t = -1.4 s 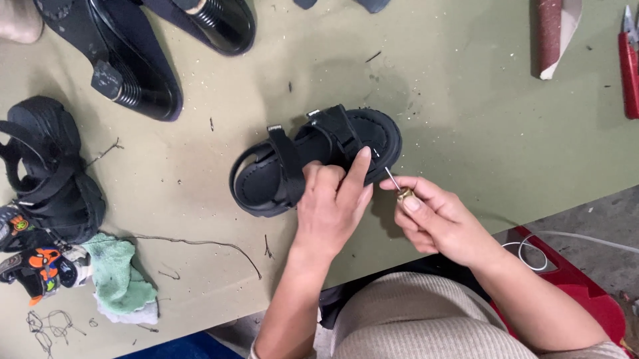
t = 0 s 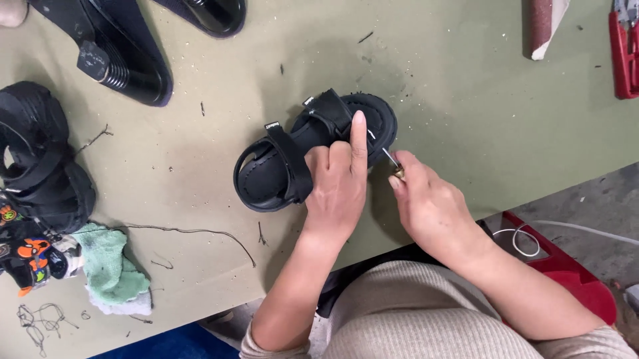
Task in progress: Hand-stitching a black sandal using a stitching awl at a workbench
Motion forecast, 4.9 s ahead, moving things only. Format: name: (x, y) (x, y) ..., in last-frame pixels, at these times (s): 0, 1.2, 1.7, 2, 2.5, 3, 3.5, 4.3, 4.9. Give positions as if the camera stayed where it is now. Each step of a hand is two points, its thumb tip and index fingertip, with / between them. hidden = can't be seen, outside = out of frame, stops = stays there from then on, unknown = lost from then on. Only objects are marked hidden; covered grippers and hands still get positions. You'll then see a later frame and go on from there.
black strap sandal: (315, 152) (287, 173) (300, 174) (288, 188) (271, 189) (268, 189) (269, 193) (270, 187) (275, 183)
wooden-handled stitching awl: (398, 171) (371, 191) (384, 180) (372, 202) (349, 228) stops
black stitching thread: hidden hidden hidden hidden (324, 284) (320, 249) (318, 230) (319, 251) (298, 235)
left hand: (339, 152)/(361, 117) (325, 176)/(329, 147) (335, 173)/(345, 138) (325, 195)/(336, 169) (331, 307)/(322, 277) (308, 234)/(300, 227) (308, 227)/(307, 226) (314, 268)/(314, 242) (283, 234)/(299, 242)
right hand: (392, 181)/(398, 155) (367, 204)/(365, 185) (384, 182)/(365, 177) (370, 211)/(358, 192) (349, 242)/(344, 211) (347, 242)/(343, 213) (344, 244)/(341, 214) (346, 237)/(343, 208) (346, 240)/(347, 210)

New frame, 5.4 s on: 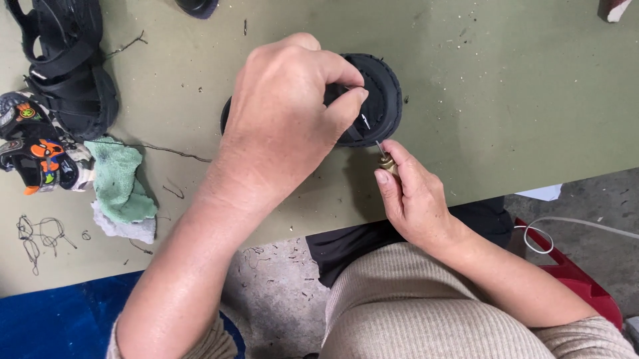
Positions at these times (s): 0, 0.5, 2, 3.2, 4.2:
black strap sandal: (334, 102) (348, 99) (300, 103) (300, 96) outside
wooden-handled stitching awl: (387, 162) (388, 162) (394, 158) (403, 151) (377, 30)
left hand: (352, 89)/(360, 88) (329, 98)/(342, 122) (330, 102)/(353, 95) (333, 83)/(364, 75) outside
right hand: (384, 173)/(388, 144) (385, 173)/(389, 143) (389, 172)/(393, 140) (398, 166)/(401, 134) (383, 29)/outside

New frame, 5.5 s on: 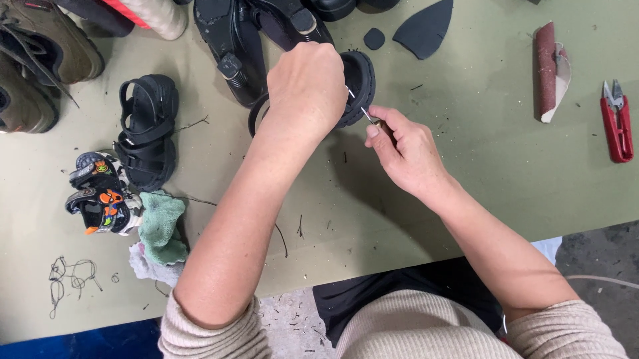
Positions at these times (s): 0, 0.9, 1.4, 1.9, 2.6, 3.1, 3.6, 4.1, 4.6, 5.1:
black strap sandal: (334, 92) (326, 103) (324, 102) (330, 100) (324, 107) (321, 107) (325, 105) (336, 101) (336, 100) (329, 95)
wooden-handled stitching awl: (376, 123) (372, 126) (370, 126) (371, 122) (367, 128) (366, 136) (365, 139) (364, 141) (366, 138) (374, 138)
left hand: (322, 92)/(325, 94) (334, 68)/(348, 85) (318, 74)/(330, 81) (330, 94)/(351, 110) (337, 72)/(351, 84) (329, 71)/(340, 82) (299, 78)/(320, 89) (303, 91)/(318, 82) (311, 92)/(322, 103) (334, 98)/(343, 109)
right hand: (372, 128)/(370, 110) (368, 130)/(365, 112) (366, 131)/(364, 113) (369, 128)/(365, 112) (364, 135)/(360, 118) (361, 143)/(358, 125) (365, 145)/(358, 127) (368, 143)/(358, 127) (369, 138)/(359, 125) (375, 128)/(366, 121)

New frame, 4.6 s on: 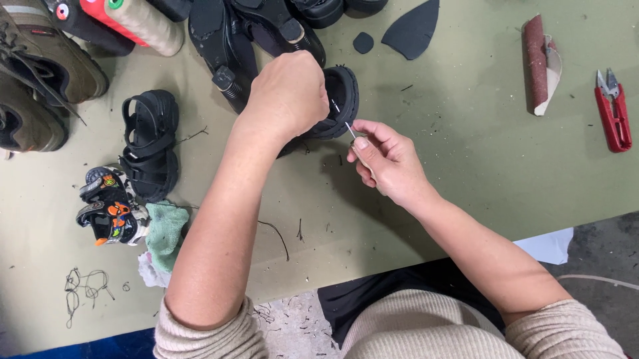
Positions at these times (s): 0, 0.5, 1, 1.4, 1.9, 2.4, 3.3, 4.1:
black strap sandal: (324, 106) (318, 102) (310, 111) (315, 112) (316, 116) (313, 120) (314, 122) (326, 118)
wooden-handled stitching awl: (356, 142) (364, 141) (368, 145) (374, 147) (374, 154) (372, 159) (373, 162) (383, 148)
black stitching thread: hidden hidden (338, 153) (364, 177) (358, 151) (354, 160) (351, 156) hidden
left hand: (299, 100)/(310, 110) (322, 105)/(330, 115) (326, 157)/(332, 157) (366, 209)/(368, 205) (357, 161)/(350, 151) (348, 163)/(348, 161) (350, 155)/(338, 133) (370, 133)/(359, 110)
right hand: (358, 141)/(349, 129) (364, 132)/(356, 125) (367, 139)/(360, 129) (358, 155)/(365, 132) (357, 170)/(368, 140) (354, 173)/(365, 139) (357, 175)/(364, 144) (386, 149)/(399, 117)

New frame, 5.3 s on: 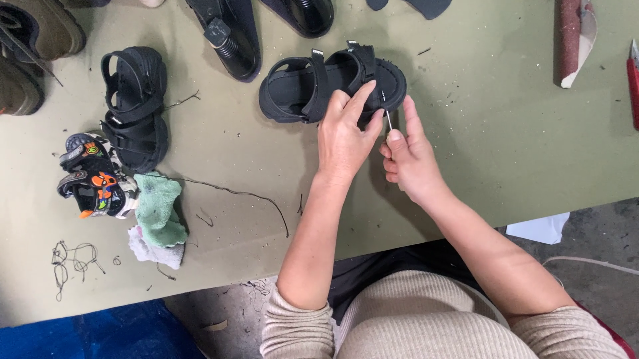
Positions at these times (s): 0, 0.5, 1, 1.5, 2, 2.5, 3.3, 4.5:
black strap sandal: (332, 86) (333, 85) (334, 82) (307, 98) (301, 101) (298, 102) (342, 80) (347, 57)
wooden-handled stitching awl: (391, 132) (394, 137) (394, 139) (496, 151) (404, 133) (378, 101) (429, 66) (424, 123)
black stitching thread: hidden hidden hidden (346, 143) (332, 148) (302, 145) (296, 143) (296, 143)
left hand: (380, 112)/(373, 83) (380, 112)/(373, 83) (380, 111)/(376, 82) (331, 101)/(322, 60) (317, 167)/(314, 134) (295, 176)/(280, 150) (354, 93)/(375, 94) (368, 103)/(386, 55)
right hand: (395, 133)/(408, 98) (400, 135)/(409, 97) (398, 139)/(403, 104) (501, 153)/(534, 109) (405, 134)/(413, 98) (361, 105)/(388, 65) (407, 79)/(434, 22) (422, 128)/(414, 100)

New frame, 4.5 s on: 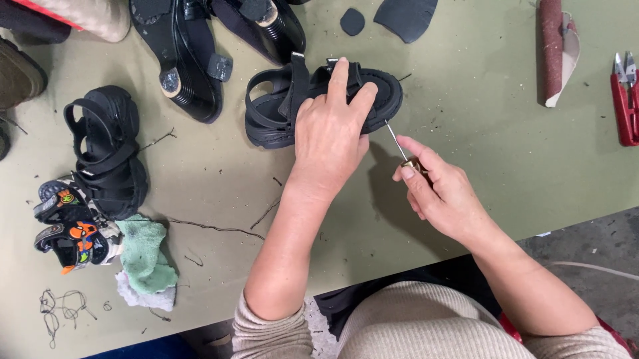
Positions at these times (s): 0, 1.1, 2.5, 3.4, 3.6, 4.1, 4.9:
black strap sandal: (323, 104) (322, 101) (326, 101) (326, 97) (326, 99) (335, 117) (328, 128)
wooden-handled stitching awl: (409, 164) (402, 152) (416, 145) (425, 119) (422, 125) (433, 140) (415, 173)
left hand: (350, 139)/(364, 96) (330, 97)/(369, 62) (331, 103)/(349, 52) (342, 113)/(356, 76) (344, 116)/(355, 65) (349, 102)/(366, 64) (336, 122)/(372, 81)
right hand: (407, 171)/(398, 138) (402, 158)/(392, 127) (419, 165)/(428, 138) (438, 138)/(438, 116) (437, 144)/(434, 124) (435, 158)/(437, 135) (417, 191)/(421, 161)

